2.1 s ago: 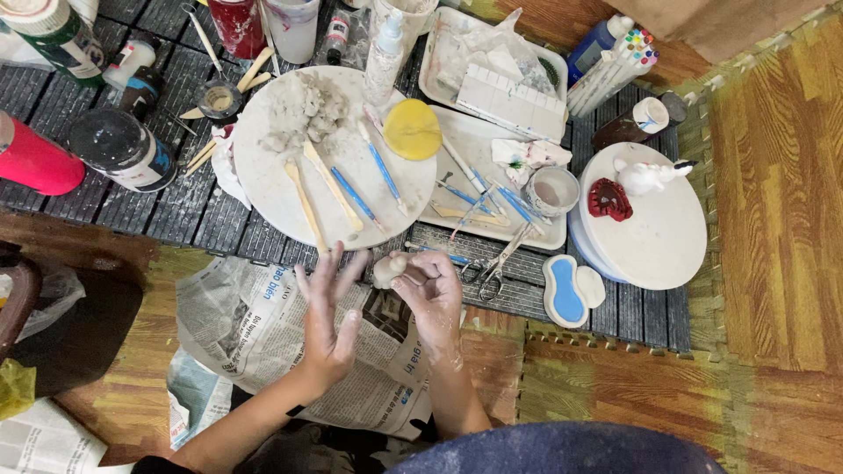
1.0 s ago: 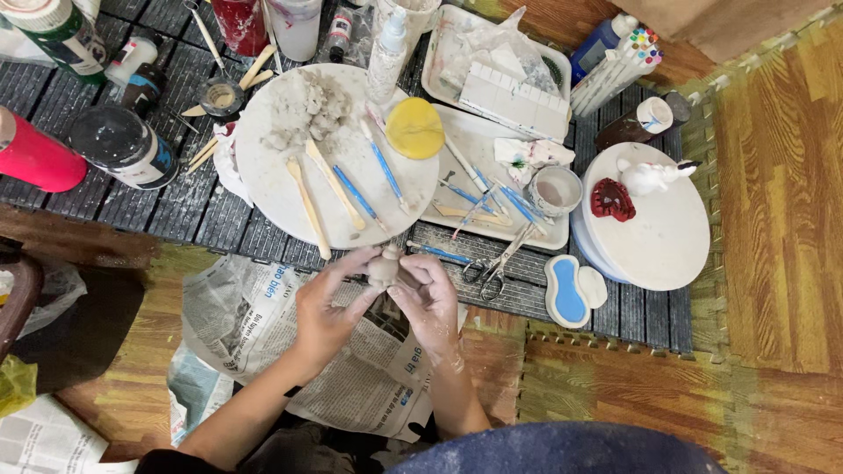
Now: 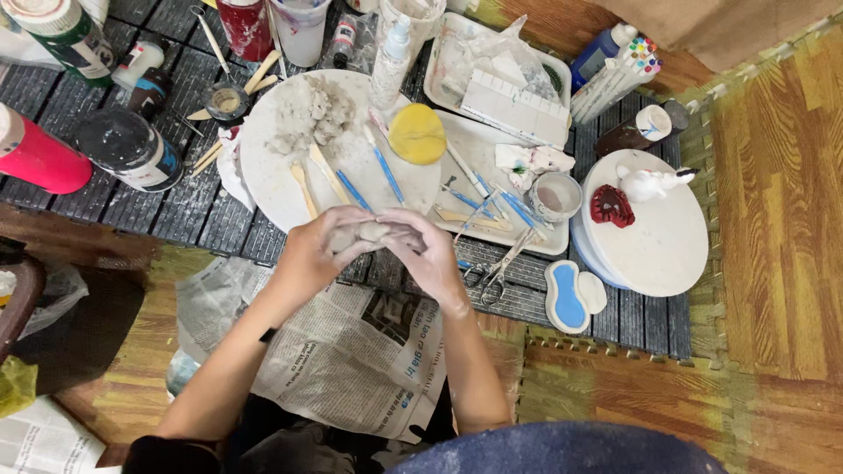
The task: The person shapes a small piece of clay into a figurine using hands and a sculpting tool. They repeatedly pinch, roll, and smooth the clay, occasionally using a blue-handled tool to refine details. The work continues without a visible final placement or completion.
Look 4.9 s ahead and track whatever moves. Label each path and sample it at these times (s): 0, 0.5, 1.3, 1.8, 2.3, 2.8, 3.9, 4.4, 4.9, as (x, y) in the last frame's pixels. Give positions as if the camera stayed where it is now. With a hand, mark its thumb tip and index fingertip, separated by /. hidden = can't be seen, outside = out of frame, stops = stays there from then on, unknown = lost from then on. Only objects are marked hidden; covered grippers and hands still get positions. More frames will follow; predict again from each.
small grey clay figurine: (370, 233) (347, 237) (341, 239) (350, 241) (355, 244) (361, 239) (358, 238) (363, 243) (366, 242)
left hand: (371, 248)/(361, 214) (356, 254)/(348, 224) (349, 260)/(340, 229) (354, 259)/(352, 236) (353, 260)/(357, 237) (356, 252)/(358, 224) (356, 255)/(353, 223) (361, 258)/(333, 205) (334, 239)/(338, 212)
right hand: (385, 242)/(385, 214) (357, 240)/(353, 222) (359, 242)/(352, 227) (369, 253)/(359, 222) (376, 253)/(370, 222) (364, 258)/(373, 222) (373, 258)/(375, 232) (375, 253)/(379, 231) (381, 248)/(387, 226)

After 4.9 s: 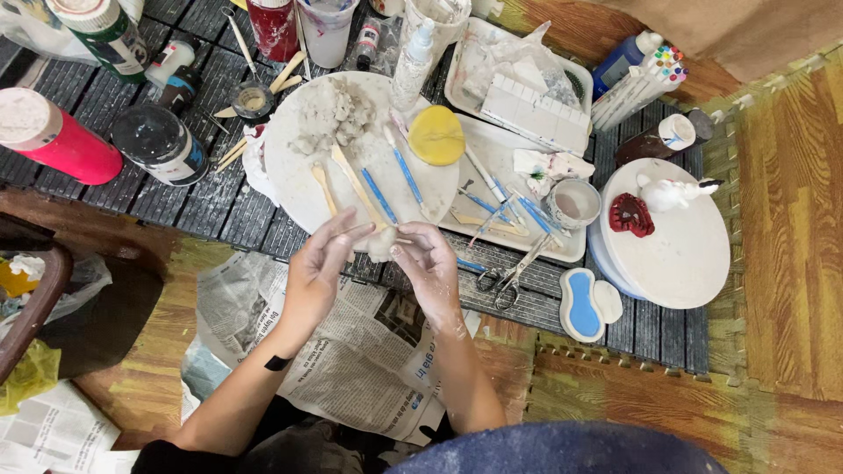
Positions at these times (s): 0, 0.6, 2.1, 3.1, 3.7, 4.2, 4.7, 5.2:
small grey clay figurine: (378, 244) (379, 245) (376, 248) (385, 235) (402, 241) (414, 240) (433, 245) (432, 252)
left hand: (347, 240)/(352, 213) (361, 247)/(369, 228) (382, 265)/(369, 230) (378, 253)/(349, 218) (372, 254)/(367, 244) (324, 162)/(325, 153) (337, 131)/(337, 103) (344, 119)/(329, 78)
right hand: (393, 250)/(400, 228) (392, 253)/(399, 231) (395, 256)/(392, 239) (410, 238)/(400, 225) (424, 241)/(403, 228) (432, 243)/(414, 227) (444, 250)/(441, 231) (445, 266)/(453, 250)

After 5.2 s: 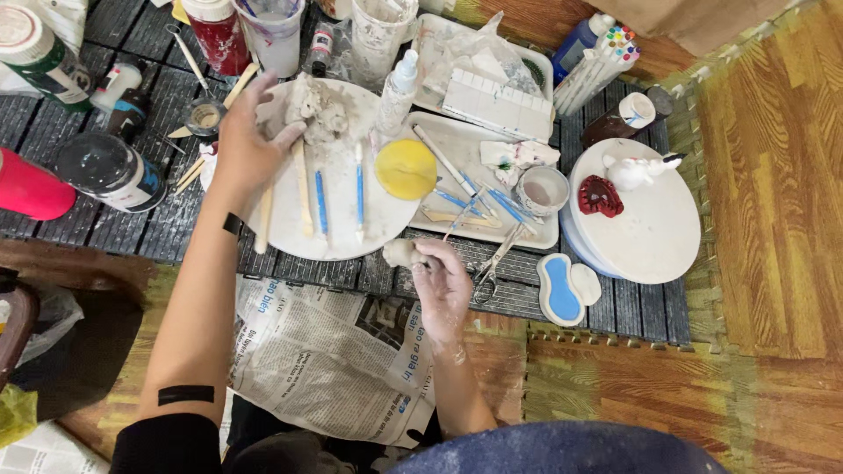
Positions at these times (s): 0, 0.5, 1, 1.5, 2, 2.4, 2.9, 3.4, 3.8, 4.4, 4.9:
small grey clay figurine: (400, 253) (389, 264) (361, 266) (367, 264) (368, 274) (369, 273) (373, 275) (367, 279) (364, 280) (368, 274) (375, 274)
left hand: (297, 126)/(277, 85) (347, 225)/(344, 181) (372, 275)/(357, 251) (372, 288)/(362, 248) (366, 290)/(355, 263) (368, 292)/(354, 264) (369, 290)/(346, 282) (363, 285)/(340, 280) (366, 291)/(356, 271) (381, 301)/(353, 267) (360, 295)/(363, 268)
right hand: (415, 266)/(421, 249) (407, 266)/(404, 249) (380, 272)/(379, 253) (385, 263)/(381, 242) (377, 290)/(378, 240) (369, 292)/(371, 240) (363, 292)/(369, 242) (364, 300)/(373, 245) (368, 289)/(371, 250) (374, 285)/(377, 247) (378, 285)/(384, 249)

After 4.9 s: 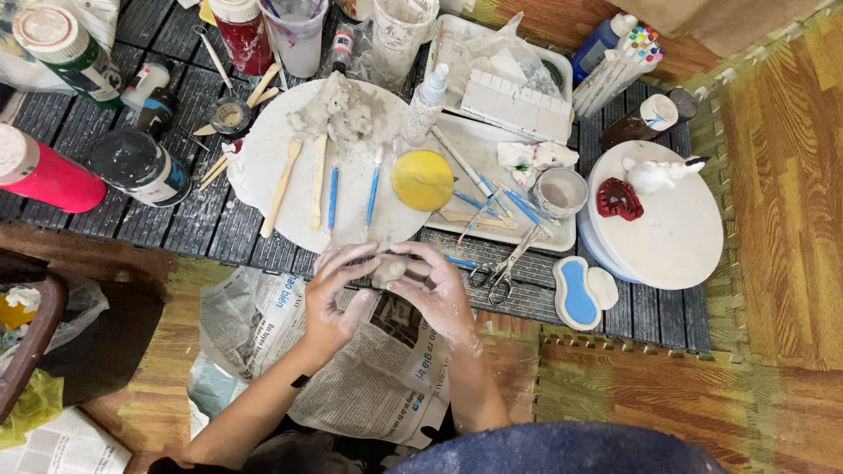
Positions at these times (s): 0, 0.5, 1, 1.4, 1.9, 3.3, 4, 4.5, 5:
small grey clay figurine: (389, 271) (386, 271) (386, 262) (375, 250) (369, 248) (358, 269) (362, 277) (365, 286) (367, 290)
left hand: (373, 292)/(376, 265) (380, 277)/(380, 258) (381, 280)/(375, 247) (381, 266)/(362, 240) (374, 271)/(358, 233) (351, 288)/(341, 247) (361, 306)/(359, 257) (367, 320)/(358, 256) (369, 329)/(365, 273)
right hand: (391, 283)/(397, 247) (386, 284)/(390, 243) (401, 259)/(391, 239) (389, 252)/(385, 235) (392, 247)/(387, 234) (377, 293)/(379, 273) (368, 298)/(374, 264) (379, 287)/(376, 259) (380, 289)/(377, 260)

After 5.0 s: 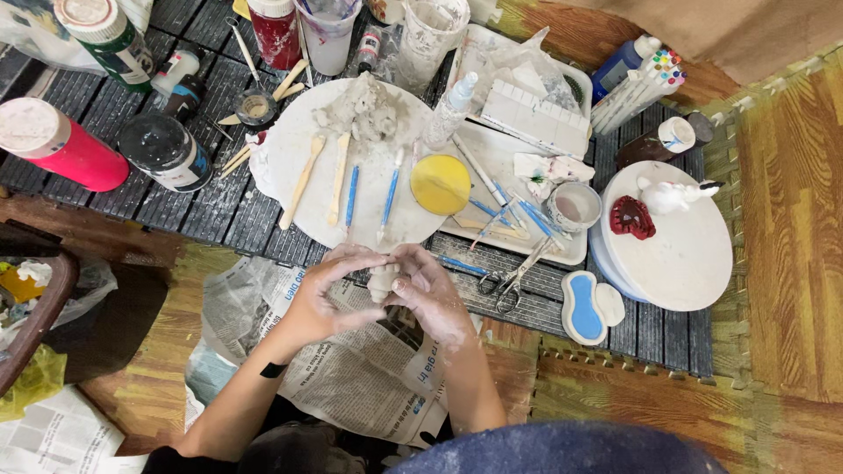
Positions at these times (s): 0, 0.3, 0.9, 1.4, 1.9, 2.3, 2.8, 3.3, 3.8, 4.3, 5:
left hand: (382, 320)/(382, 265) (383, 315)/(379, 264) (382, 297)/(367, 282) (373, 297)/(377, 264) (373, 301)/(380, 270) (371, 296)/(383, 273) (375, 304)/(382, 285) (374, 302)/(370, 272) (377, 298)/(379, 271) (377, 294)/(378, 271) (374, 289)/(377, 277)
right hand: (395, 282)/(393, 254) (393, 284)/(391, 259) (395, 282)/(394, 250) (390, 294)/(384, 253) (389, 299)/(392, 252) (393, 301)/(390, 256) (401, 301)/(379, 266) (396, 297)/(407, 245) (381, 299)/(419, 257) (383, 294)/(427, 259) (384, 290)/(424, 281)

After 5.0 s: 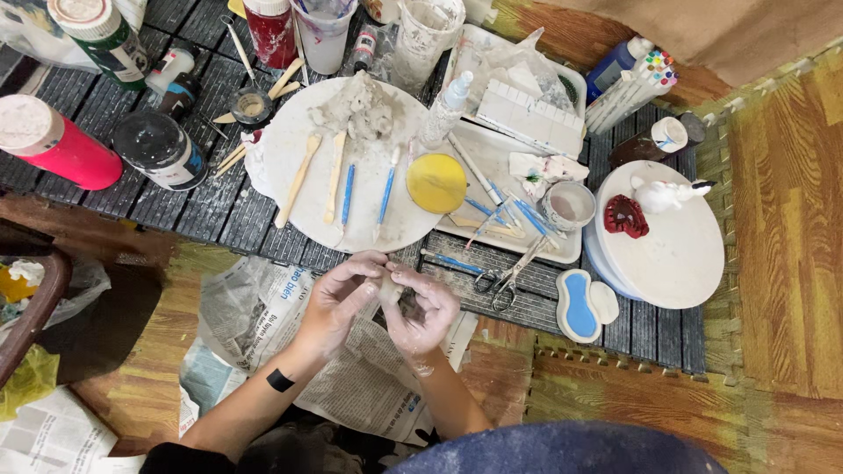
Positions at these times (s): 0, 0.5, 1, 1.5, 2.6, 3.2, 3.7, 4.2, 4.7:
left hand: (374, 289)/(376, 277) (388, 314)/(375, 276) (369, 311)/(367, 292) (368, 308)/(358, 267) (389, 312)/(379, 281) (383, 313)/(375, 276) (375, 290)/(356, 243) (366, 295)/(366, 281) (364, 296)/(366, 279)
right hand: (384, 290)/(424, 281) (378, 302)/(421, 285) (375, 303)/(412, 280) (378, 300)/(407, 260) (389, 290)/(395, 265) (392, 286)/(399, 266) (374, 295)/(393, 271) (372, 300)/(390, 275) (372, 307)/(386, 280)

